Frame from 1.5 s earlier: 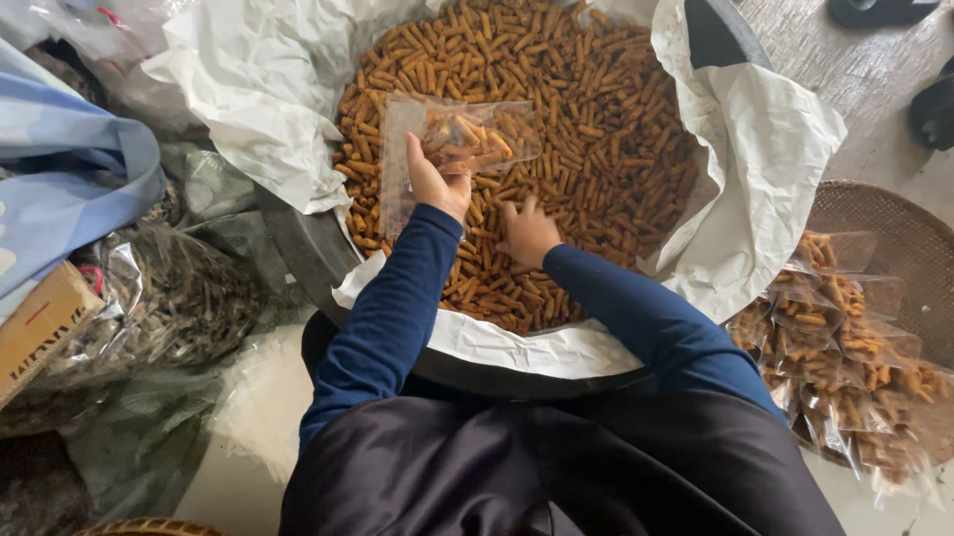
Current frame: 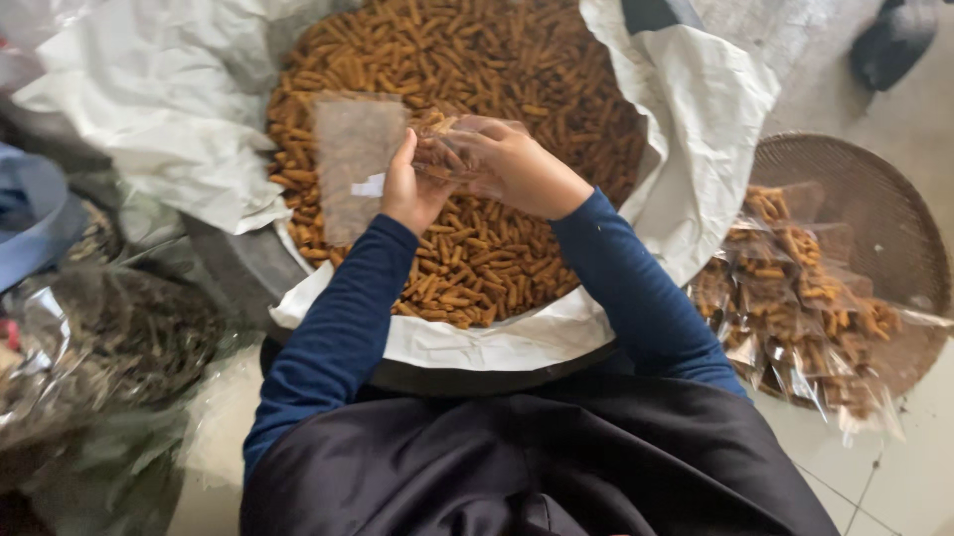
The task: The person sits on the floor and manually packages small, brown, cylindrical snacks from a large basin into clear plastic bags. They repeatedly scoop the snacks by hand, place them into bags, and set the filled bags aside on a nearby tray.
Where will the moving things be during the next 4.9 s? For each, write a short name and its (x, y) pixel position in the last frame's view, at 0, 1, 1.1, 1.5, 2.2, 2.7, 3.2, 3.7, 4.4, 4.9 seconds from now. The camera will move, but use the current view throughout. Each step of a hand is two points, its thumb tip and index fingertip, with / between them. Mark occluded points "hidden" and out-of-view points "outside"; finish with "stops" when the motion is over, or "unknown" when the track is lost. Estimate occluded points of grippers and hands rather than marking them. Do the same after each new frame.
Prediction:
clear plastic snack bag: (459, 152) (856, 291) (848, 290) (892, 336) stops
clear plastic snack bag: hidden hidden hidden hidden hidden hidden (345, 167) (394, 112) (507, 163) (492, 166)
stack of empty clear plastic bags: (358, 167) (358, 167) (358, 167) (349, 175) (344, 192) (355, 193) (347, 186) (342, 192) stops
left hand: (407, 125)/(436, 139) (336, 175)/(288, 135) (319, 163)/(280, 130) (379, 144)/(299, 123) (379, 156)/(352, 133) (411, 168)/(336, 131) (387, 153)/(332, 104) (400, 98)/(393, 83) (485, 136)/(490, 107) (486, 134)/(480, 106)
right hand: (464, 186)/(446, 137) (834, 274)/(862, 269) (844, 269)/(874, 269) (892, 133)/(915, 102) (501, 144)/(501, 124) (493, 156)/(491, 137) (492, 161)/(490, 139) (496, 120)/(500, 84) (503, 132)/(503, 116) (500, 129)/(499, 121)

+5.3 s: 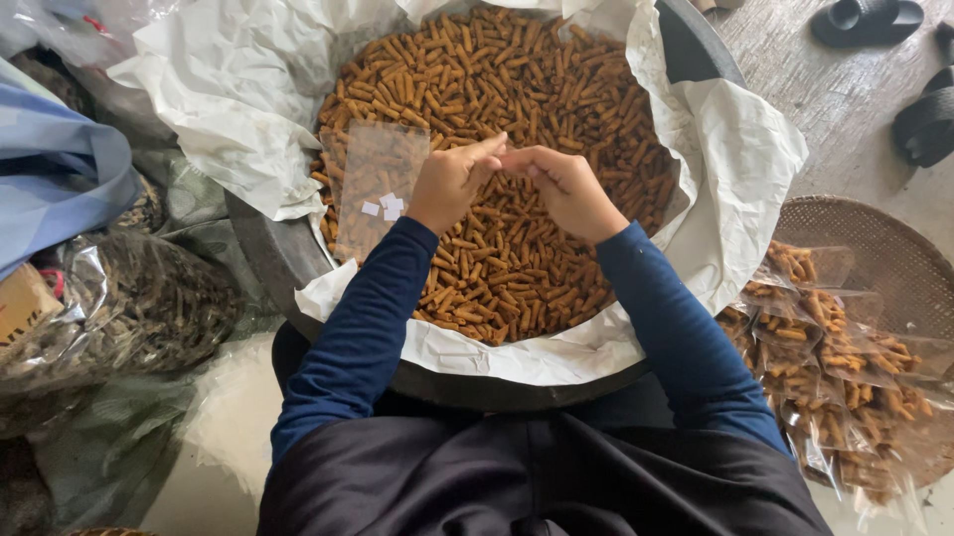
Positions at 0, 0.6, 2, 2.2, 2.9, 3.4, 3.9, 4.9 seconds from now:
clear plastic snack bag: (502, 186) (494, 177) (406, 136) (422, 145) (456, 150) (461, 151) (476, 147) (460, 121)
left hand: (500, 159)/(501, 131) (535, 202)/(522, 156) (319, 105)/(319, 95) (348, 113)/(352, 106) (380, 124)/(392, 137) (385, 124)/(409, 136) (397, 127)/(419, 149) (379, 142)/(431, 146)
right hand: (530, 173)/(505, 163) (515, 223)/(492, 212) (539, 244)/(559, 210) (531, 290)/(549, 252) (515, 353)/(494, 319) (537, 341)/(515, 332) (570, 167)/(563, 142) (518, 238)/(495, 212)

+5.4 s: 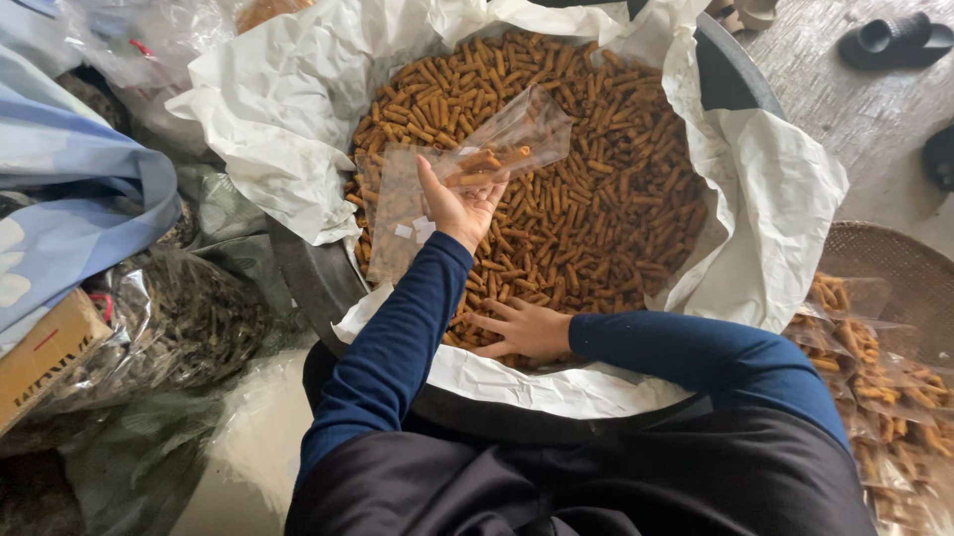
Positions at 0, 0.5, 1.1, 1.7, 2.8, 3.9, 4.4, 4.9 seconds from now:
clear plastic snack bag: (499, 146) (500, 146) (525, 178) (534, 184) (496, 147) (519, 173) stops
left hand: (417, 164)/(475, 155) (412, 159)/(479, 153) (447, 173)/(472, 190) (453, 179)/(506, 185) (407, 173)/(450, 165) (432, 181)/(462, 186) (434, 182)/(473, 179) (426, 183)/(470, 181)
right hand: (519, 358)/(467, 352) (497, 334)/(478, 324) (598, 149)/(601, 132) (616, 139)/(600, 138) (528, 354)/(512, 285) (619, 125)/(639, 107) (609, 134)/(618, 111) (606, 130)/(580, 124)

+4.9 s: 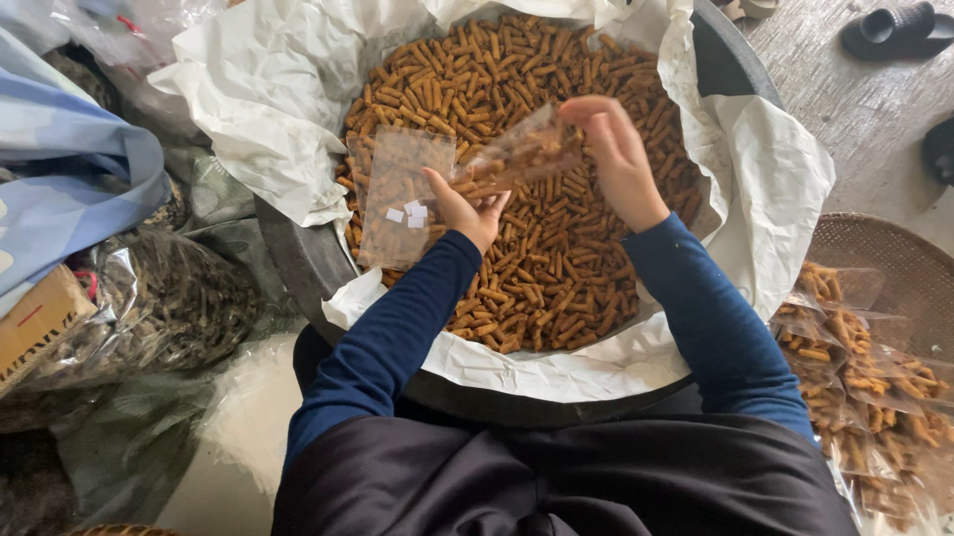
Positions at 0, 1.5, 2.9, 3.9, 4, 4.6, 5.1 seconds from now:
clear plastic snack bag: (513, 156) (495, 154) (688, 148) (930, 429) stops
left hand: (420, 169)/(465, 168) (436, 155)/(456, 150) (502, 168)/(487, 152) (397, 177)/(360, 146) (385, 168)/(367, 147) (433, 168)/(374, 132) (436, 163)/(390, 151)
right hand: (600, 114)/(574, 108) (579, 143)/(583, 124) (704, 209)/(709, 157) (901, 247)/(924, 243) (904, 215)/(927, 198) (532, 197)/(530, 173) (529, 220)/(525, 196)

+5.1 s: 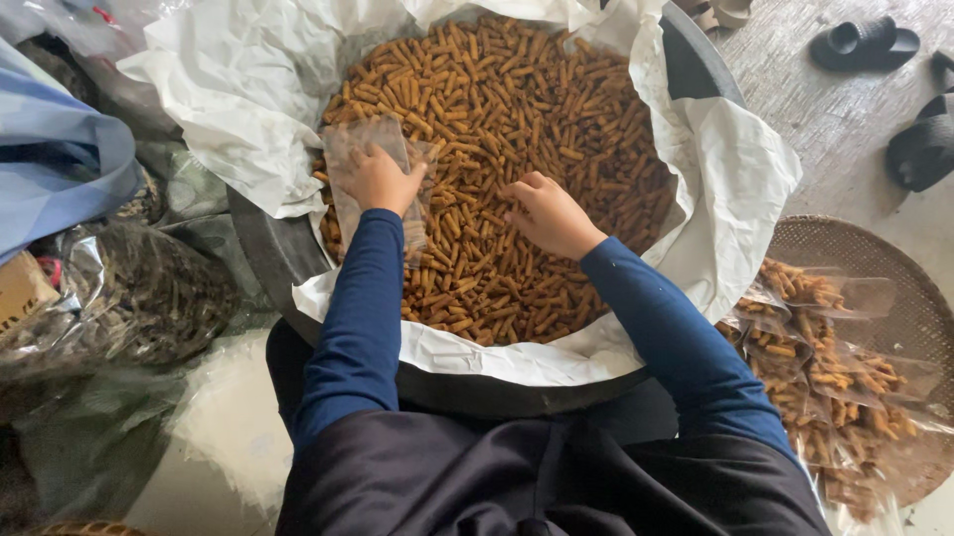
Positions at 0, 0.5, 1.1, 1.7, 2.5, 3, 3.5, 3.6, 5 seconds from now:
clear plastic snack bag: hidden (387, 176) (388, 176) (529, 185) (533, 208) (535, 220) (505, 215) (505, 212) (423, 130)
left hand: (418, 162)/(371, 149) (398, 157)/(372, 114) (376, 107)/(374, 110) (523, 160)/(502, 103) (534, 171)/(543, 153) (533, 172)/(543, 154) (518, 175)/(518, 146) (519, 181)/(520, 149) (386, 87)/(338, 65)
right hand: (507, 218)/(503, 195) (507, 219)/(503, 197) (503, 210)/(497, 184) (568, 146)/(571, 142) (548, 169)/(542, 159) (543, 175)/(541, 163) (548, 192)/(521, 167) (555, 195)/(520, 173) (472, 254)/(457, 226)

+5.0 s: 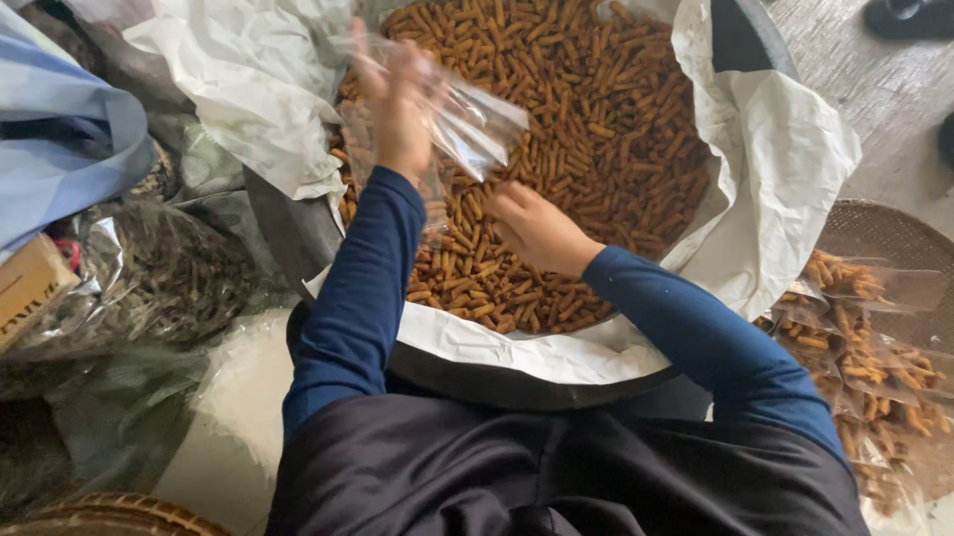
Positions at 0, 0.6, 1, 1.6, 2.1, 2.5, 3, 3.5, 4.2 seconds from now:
clear plastic snack bag: (444, 104) (476, 107) (479, 114) (474, 117) (510, 132) (516, 134) (524, 138) (505, 111) (494, 104)
left hand: (408, 57)/(355, 32) (396, 82)/(440, 96) (406, 90)/(436, 113) (406, 94)/(423, 112) (435, 116)/(463, 145) (432, 130)/(467, 160) (441, 137)/(490, 155) (410, 124)/(465, 120) (403, 111)/(471, 105)
right hand: (493, 235)/(478, 206) (485, 317)/(445, 305) (499, 309)/(457, 293) (509, 265)/(488, 251) (588, 104)/(602, 80) (570, 113)/(574, 84) (572, 102)/(579, 71) (561, 123)/(568, 110) (482, 320)/(450, 289)

